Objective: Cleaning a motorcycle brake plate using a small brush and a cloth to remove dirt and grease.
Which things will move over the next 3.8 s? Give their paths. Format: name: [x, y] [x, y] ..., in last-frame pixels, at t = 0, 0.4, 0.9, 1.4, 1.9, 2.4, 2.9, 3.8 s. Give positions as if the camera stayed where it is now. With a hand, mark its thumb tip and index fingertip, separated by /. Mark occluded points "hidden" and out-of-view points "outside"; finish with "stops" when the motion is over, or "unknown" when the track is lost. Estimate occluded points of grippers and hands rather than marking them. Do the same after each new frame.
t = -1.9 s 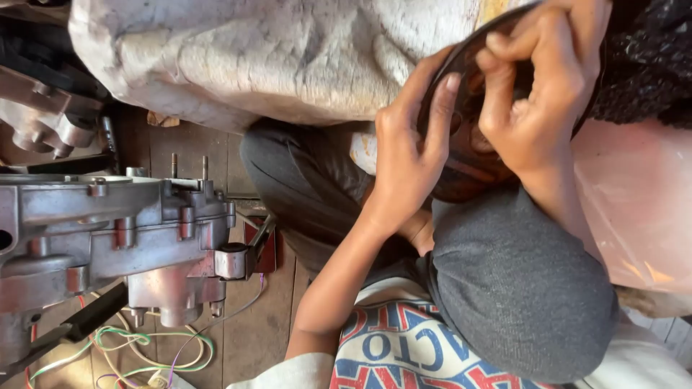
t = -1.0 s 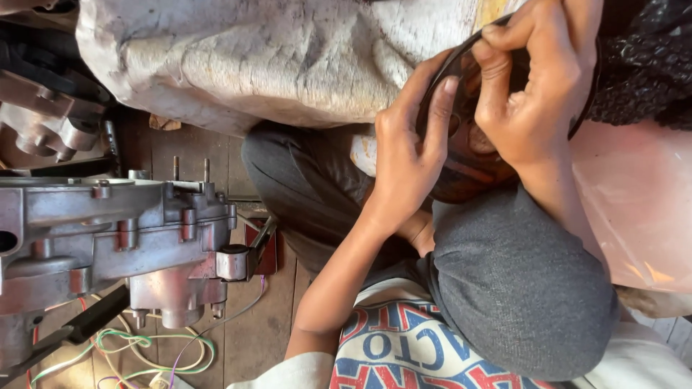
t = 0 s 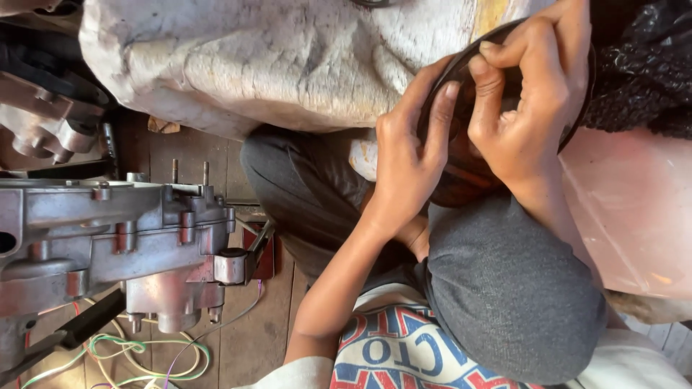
round black metal brake plate: [502, 112] [503, 115] [503, 115] [502, 115] [486, 130] [488, 116] stops
left hand: [454, 93]/[459, 58] [453, 96]/[457, 60] [455, 93]/[459, 57] [450, 93]/[455, 55] [469, 69]/[477, 50] [466, 59]/[471, 42] [467, 65]/[477, 44] [471, 66]/[479, 43]
right hand: [475, 48]/[493, 69] [484, 44]/[495, 53] [488, 48]/[498, 59] [479, 45]/[490, 57] [491, 33]/[511, 51] [485, 29]/[501, 39] [492, 38]/[504, 49] [493, 39]/[508, 55]

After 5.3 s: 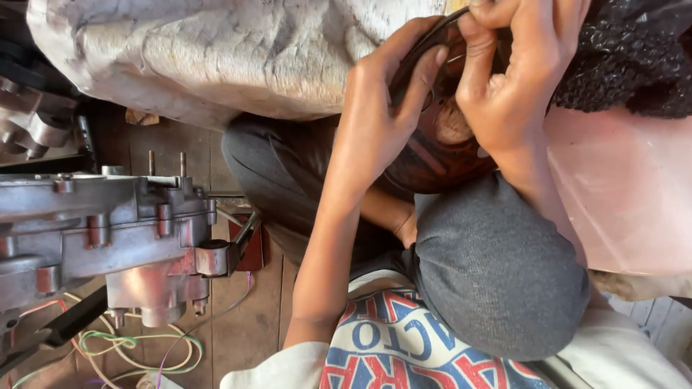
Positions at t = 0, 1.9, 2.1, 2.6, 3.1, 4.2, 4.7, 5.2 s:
round black metal brake plate: [463, 102] [575, 338] outside outside outside [402, 300] [398, 196] [421, 84]
small thin dark scraping tool: hidden hidden hidden [640, 63] [689, 103] [614, 75] [569, 59] [566, 51]
left hand: [443, 56]/[447, 23] [378, 289]/[430, 199] outside/[415, 296] outside/[272, 367] outside/[228, 382] [240, 375]/[251, 285] [269, 257]/[271, 189] [325, 64]/[330, 25]
right hand: [463, 22]/[479, 26] outside/[451, 172] outside [667, 33]/outside outside [649, 41]/[659, 49] [601, 25]/[608, 23] [589, 23]/[583, 19]

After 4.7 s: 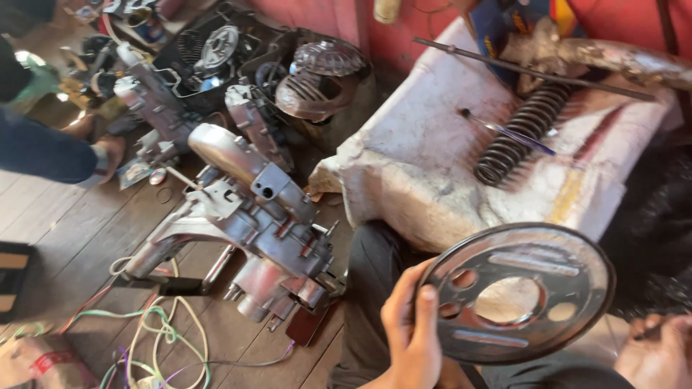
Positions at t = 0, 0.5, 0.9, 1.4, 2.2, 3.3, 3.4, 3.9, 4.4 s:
round black metal brake plate: [510, 295] [529, 268] [547, 275] [552, 278] [571, 275] [564, 276] stops
small thin dark scraping tool: [651, 331] [652, 327] [683, 316] hidden hidden hidden hidden hidden hidden
left hand: [434, 288]/[445, 263] [481, 231]/[490, 217] [542, 226]/[551, 220] [558, 234]/[569, 227] [555, 246]/[569, 224] [556, 257]/[557, 228] [555, 256]/[556, 228] [552, 259]/[551, 232] [553, 258]/[550, 231]
right hand: [682, 319]/[688, 321] [675, 316]/[670, 311] [684, 327]/[687, 320] [588, 243]/[608, 242] [598, 233]/[598, 238] [582, 236]/[589, 257] [583, 237]/[590, 257] [590, 237]/[596, 255] [591, 242]/[595, 259]

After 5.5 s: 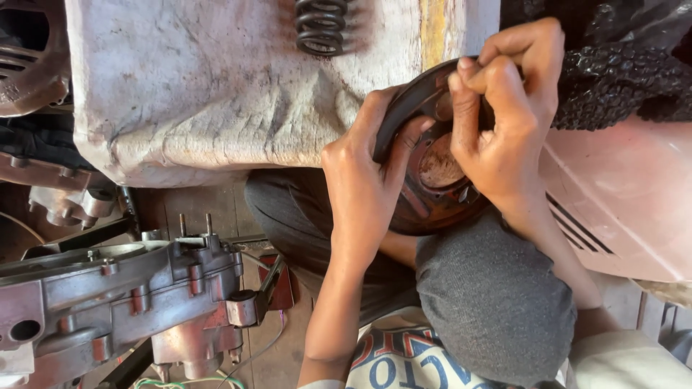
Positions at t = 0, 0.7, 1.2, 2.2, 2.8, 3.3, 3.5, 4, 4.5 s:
round black metal brake plate: [448, 151] [449, 149] [450, 150] [455, 157] [460, 138] stops
left hand: [425, 124]/[404, 91] [422, 123]/[403, 91] [422, 124]/[405, 90] [417, 130]/[394, 88] [405, 138]/[388, 116] [403, 147]/[381, 122] [406, 148]/[382, 121] [401, 152]/[381, 126] [394, 158]/[385, 127]
right hand: [456, 63]/[477, 96] [455, 61]/[478, 99] [455, 64]/[472, 92] [449, 58]/[464, 76] [433, 79]/[446, 103] [425, 89]/[451, 113] [428, 86]/[452, 115] [427, 85]/[451, 118] [410, 106]/[434, 126]

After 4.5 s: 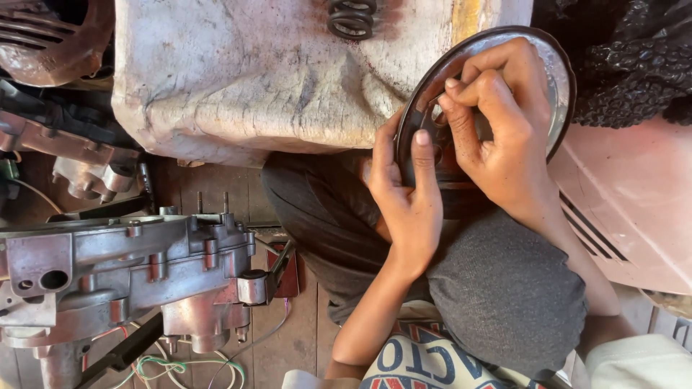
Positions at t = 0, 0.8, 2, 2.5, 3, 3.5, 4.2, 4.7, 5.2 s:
round black metal brake plate: [484, 121] [481, 114] [483, 122] [483, 119] [486, 118] [483, 115] [502, 115] [513, 109] [517, 110]
left hand: [422, 136]/[414, 108] [422, 137]/[410, 110] [422, 141]/[412, 116] [423, 138]/[412, 113] [422, 136]/[414, 109] [422, 117]/[424, 96] [433, 116]/[434, 99] [439, 111]/[438, 97] [441, 114]/[440, 101]
right hand: [440, 88]/[463, 108] [441, 81]/[463, 112] [448, 86]/[466, 115] [444, 91]/[463, 108] [443, 92]/[463, 115] [441, 79]/[454, 102] [453, 78]/[467, 104] [483, 71]/[493, 77] [460, 67]/[469, 77]

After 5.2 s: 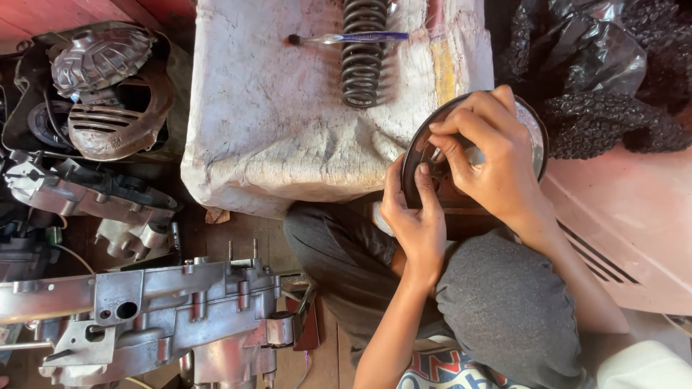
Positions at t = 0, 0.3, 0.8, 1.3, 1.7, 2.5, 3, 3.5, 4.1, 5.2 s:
right hand: [429, 127]/[436, 133] [431, 134]/[433, 140] [434, 139]/[439, 127] [430, 135]/[435, 130] [428, 137]/[434, 135] [428, 139]/[430, 140] [429, 141]/[429, 139] [427, 141]/[427, 141] [427, 142]/[423, 143] [427, 133]/[433, 141]

